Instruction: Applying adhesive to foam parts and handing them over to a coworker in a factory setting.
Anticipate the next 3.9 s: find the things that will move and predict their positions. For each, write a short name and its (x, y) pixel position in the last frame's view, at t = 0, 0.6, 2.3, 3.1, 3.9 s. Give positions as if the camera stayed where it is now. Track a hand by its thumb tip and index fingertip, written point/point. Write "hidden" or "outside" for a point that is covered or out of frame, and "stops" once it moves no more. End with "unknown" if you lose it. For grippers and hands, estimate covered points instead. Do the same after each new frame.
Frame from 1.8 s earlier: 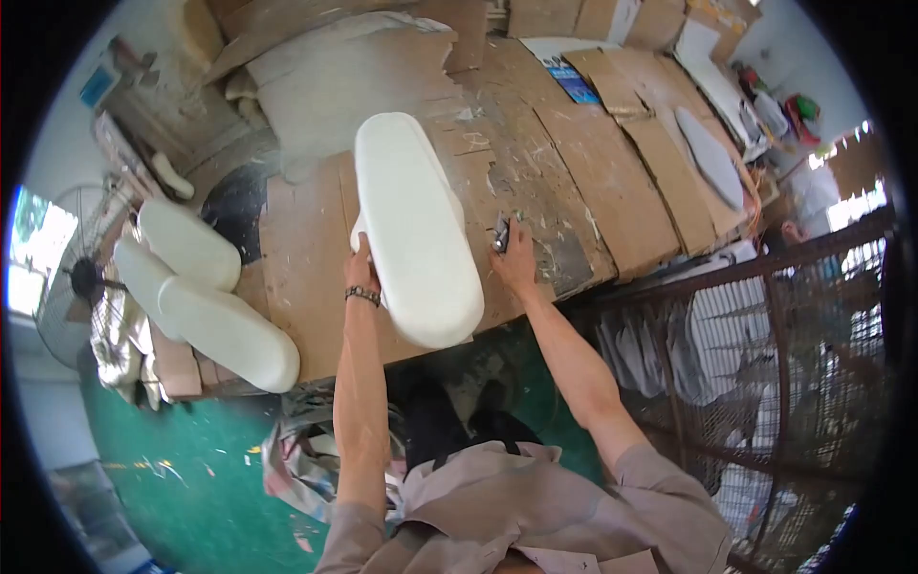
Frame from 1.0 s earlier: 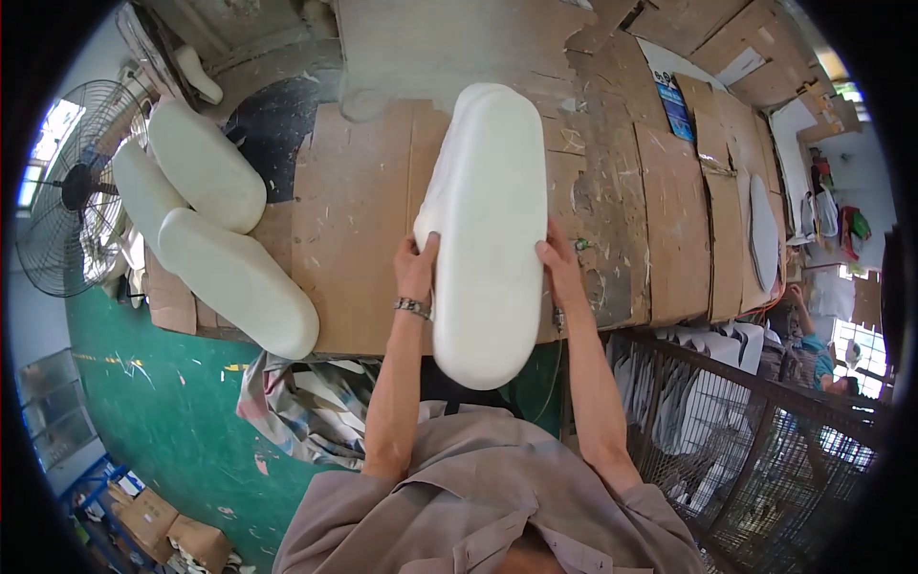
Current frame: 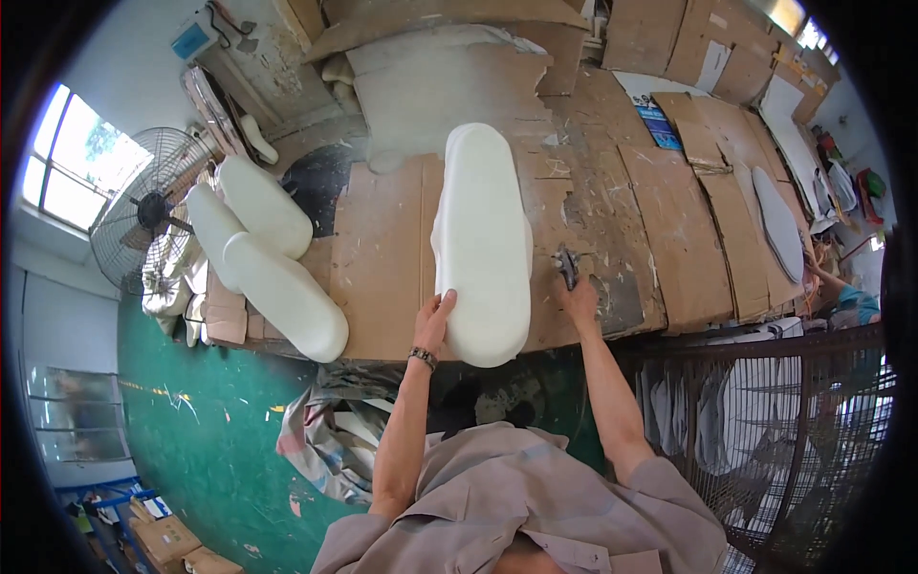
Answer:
metal spray gun with green collar: (568, 267) (647, 380) (643, 464) (651, 495) (678, 464)
white oblong foam shell: (483, 244) (505, 243) (505, 251) hidden (510, 258)
left hand: (452, 293)/(454, 300) (448, 317)/(456, 315) (448, 326)/(453, 325) unknown
right hand: (562, 285)/(577, 281) (641, 397)/(646, 374) (628, 478)/(646, 436) (642, 507)/(654, 472) (662, 475)/(683, 440)

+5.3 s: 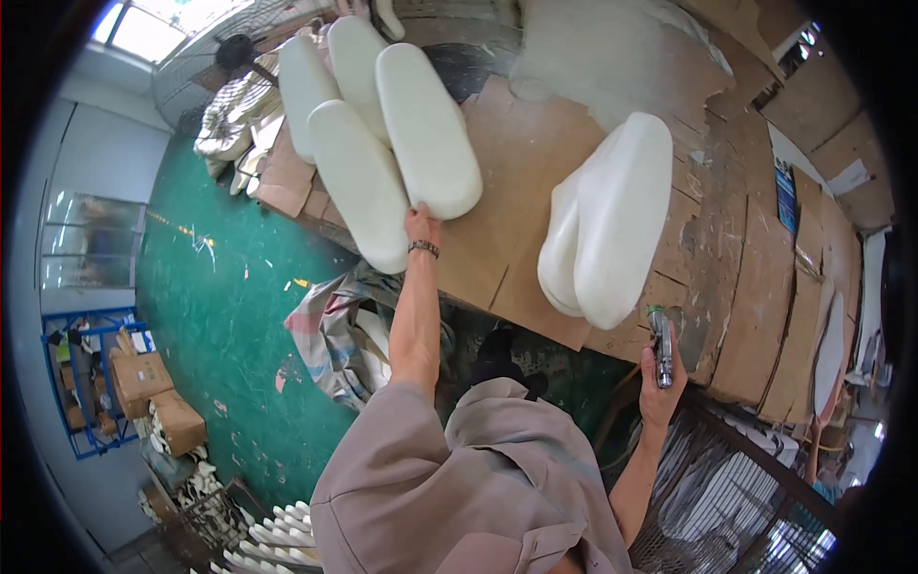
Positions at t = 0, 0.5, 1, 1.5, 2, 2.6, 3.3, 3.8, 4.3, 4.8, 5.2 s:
metal spray gun with green collar: (661, 346) (668, 402) (664, 449) (672, 468) (679, 487) (663, 514) (632, 539) (636, 550) (674, 519) (695, 467) (662, 408)
white oblong foam shell: (624, 218) (633, 220) (616, 230) (622, 231) (619, 232) (620, 241) (617, 241) (613, 243) (623, 242) (598, 223) (399, 113)
left hand: (423, 201)/(423, 199) (546, 245)/(533, 244) (558, 281)/(550, 260) (561, 279)/(556, 261) (543, 276)/(549, 273) (531, 285)/(540, 288) (527, 277)/(538, 278) (525, 277)/(536, 275) (540, 284)/(547, 274) (539, 295)/(539, 277) (397, 201)/(392, 186)
right hand: (648, 348)/(668, 323) (655, 405)/(685, 377) (649, 455)/(687, 425) (657, 474)/(693, 443) (661, 495)/(693, 467) (645, 525)/(675, 499) (623, 547)/(646, 525) (622, 561)/(645, 536) (660, 523)/(691, 500) (678, 471)/(711, 441) (646, 414)/(674, 377)

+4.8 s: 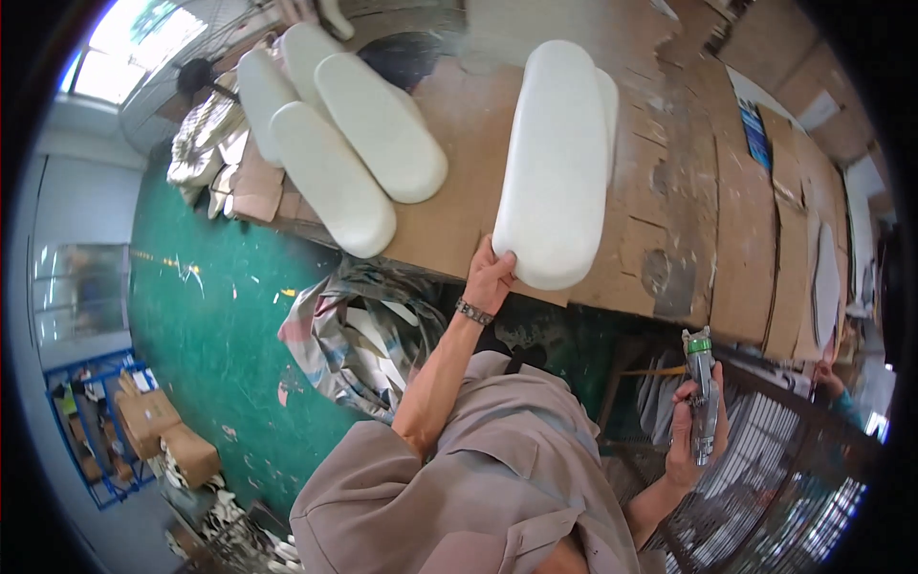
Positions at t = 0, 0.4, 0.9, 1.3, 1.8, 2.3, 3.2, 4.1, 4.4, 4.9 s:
metal spray gun with green collar: (703, 395) (653, 334) (634, 326) (648, 341) (646, 378) (664, 385) (659, 427) (665, 472) (671, 475) (688, 414)
white oblong foam shell: (554, 165) (352, 97) (300, 71) stops
white oblong foam shell: hidden (558, 159) (558, 159) (562, 157) (549, 162) (566, 170) (568, 173) (569, 183) (570, 181) (566, 169)
left hand: (511, 249)/(510, 233) (360, 182)/(354, 168) (303, 118)/(308, 112) (532, 222)/(523, 226) (529, 243)/(524, 242) (528, 248)/(525, 245) (521, 250)/(525, 247) (518, 245)/(522, 239) (515, 244)/(522, 241) (540, 231)/(534, 224)
right hand: (685, 401)/(715, 364) (637, 343)/(660, 300) (619, 332)/(643, 292) (632, 348)/(658, 312) (630, 389)/(660, 348) (647, 394)/(681, 356) (650, 440)/(676, 403) (647, 485)/(673, 453) (661, 481)/(687, 449) (673, 424)/(701, 389)

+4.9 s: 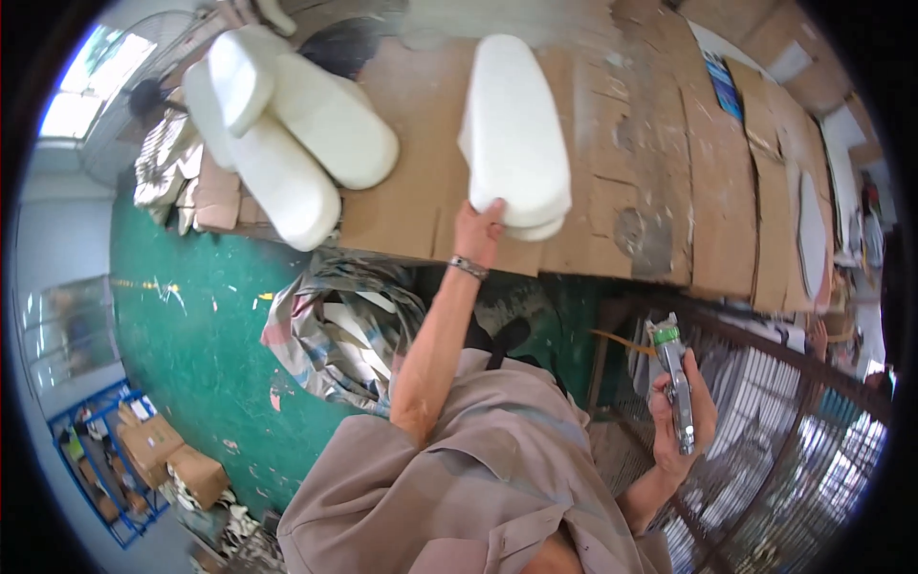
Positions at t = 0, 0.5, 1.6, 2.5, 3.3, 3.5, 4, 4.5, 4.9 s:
metal spray gun with green collar: (674, 382) (617, 320) (615, 319) (650, 364) (635, 336) (629, 331) (622, 321) (642, 353) (654, 335)
white oblong foam shell: (516, 132) (383, 49) (341, 37) stops
white oblong foam shell: hidden (501, 142) (511, 161) (541, 177) (512, 169) (515, 169) (492, 168) (497, 167) (507, 165)
left hand: (498, 201)/(492, 194) (402, 121)/(383, 107) (495, 227)/(495, 226) (507, 235)/(499, 224) (477, 209)/(485, 215) (480, 201)/(484, 206) (462, 209)/(455, 211) (469, 207)/(469, 211) (490, 235)/(497, 232)
right hand: (659, 394)/(687, 353) (608, 333)/(624, 286) (607, 335)/(625, 286) (640, 380)/(664, 337) (627, 351)/(642, 303) (622, 348)/(636, 300) (613, 336)/(630, 285) (635, 366)/(654, 319) (641, 352)/(654, 318)

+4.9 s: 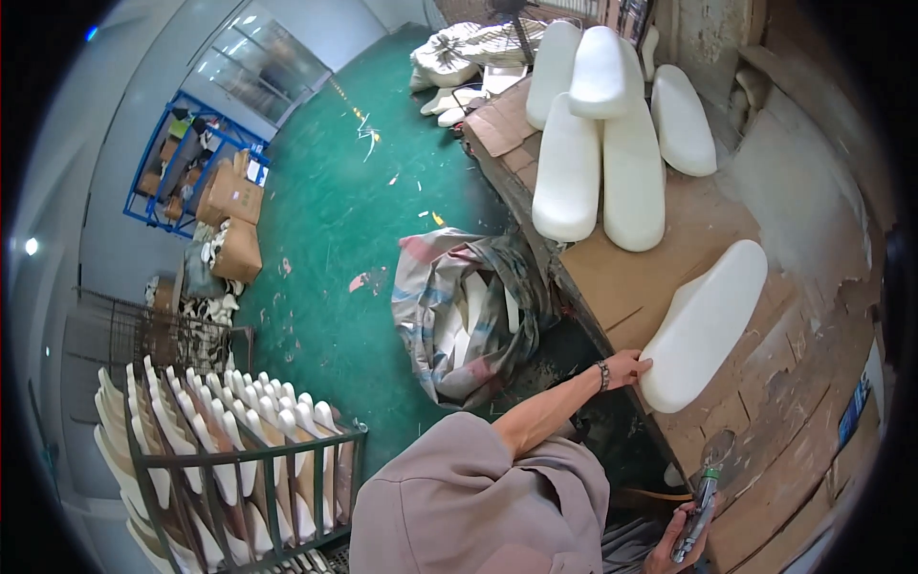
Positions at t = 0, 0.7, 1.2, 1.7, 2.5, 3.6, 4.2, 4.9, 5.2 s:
metal spray gun with green collar: (699, 509) (694, 532) (677, 552) (656, 567) outside (727, 476) (743, 390) (754, 373) (755, 375)
white oblong foam shell: (703, 326) (705, 325) (706, 325) (705, 325) (702, 326) (710, 276) (685, 95) (676, 111) (676, 111)
left hand: (653, 357)/(656, 360) (641, 347)/(645, 353) (641, 346)/(644, 352) (639, 344)/(644, 350) (632, 345)/(641, 349) (650, 317)/(655, 299) (656, 117)/(662, 117) (555, 302)/(557, 302) (475, 426)/(478, 428)
right hand: (683, 512)/(708, 499) (666, 533)/(705, 517) (652, 556)/(688, 543) (634, 570)/(667, 557) outside (707, 486)/(735, 467) (722, 411)/(746, 392) (733, 381)/(758, 378) (740, 378)/(763, 376)

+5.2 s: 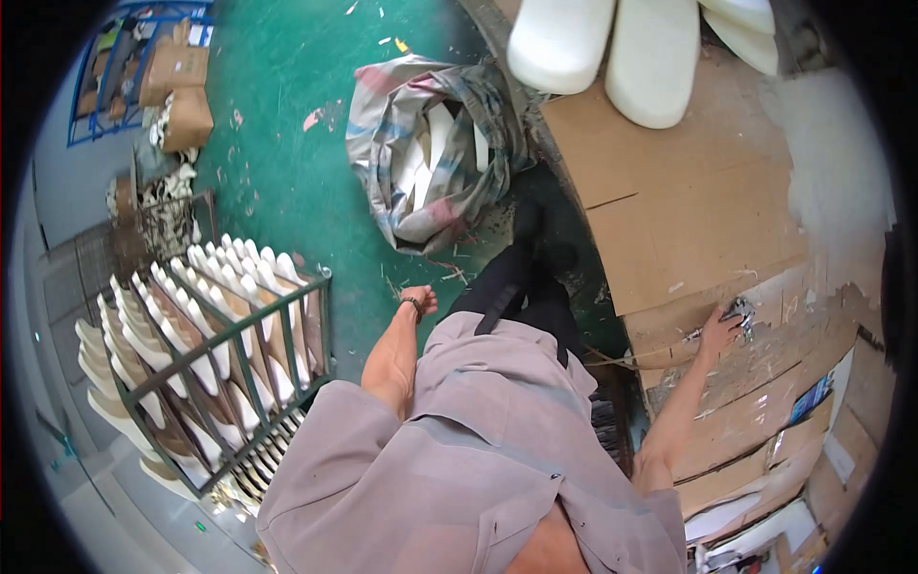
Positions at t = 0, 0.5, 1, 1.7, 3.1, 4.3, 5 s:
metal spray gun with green collar: (737, 314) (709, 318) stops
striped woven sack: (433, 151) (433, 151) (433, 151) (445, 191) (437, 188) stops
bunch of nested white foam shells: (426, 155) (426, 155) (426, 155) (426, 155) (428, 180) (396, 193) (280, 176)
left hand: (430, 283)/(433, 285) (425, 259)/(424, 256) (423, 227)/(422, 225) (428, 222)/(425, 229) (395, 178)/(391, 180) (370, 239)/(371, 244) (305, 229)/(307, 226)
right hand: (721, 305)/(745, 316) (609, 259)/(629, 241) (459, 217)/(461, 207) (485, 203)/(485, 202) (430, 136)/(443, 141) (433, 200)/(437, 196) (341, 199)/(346, 193)

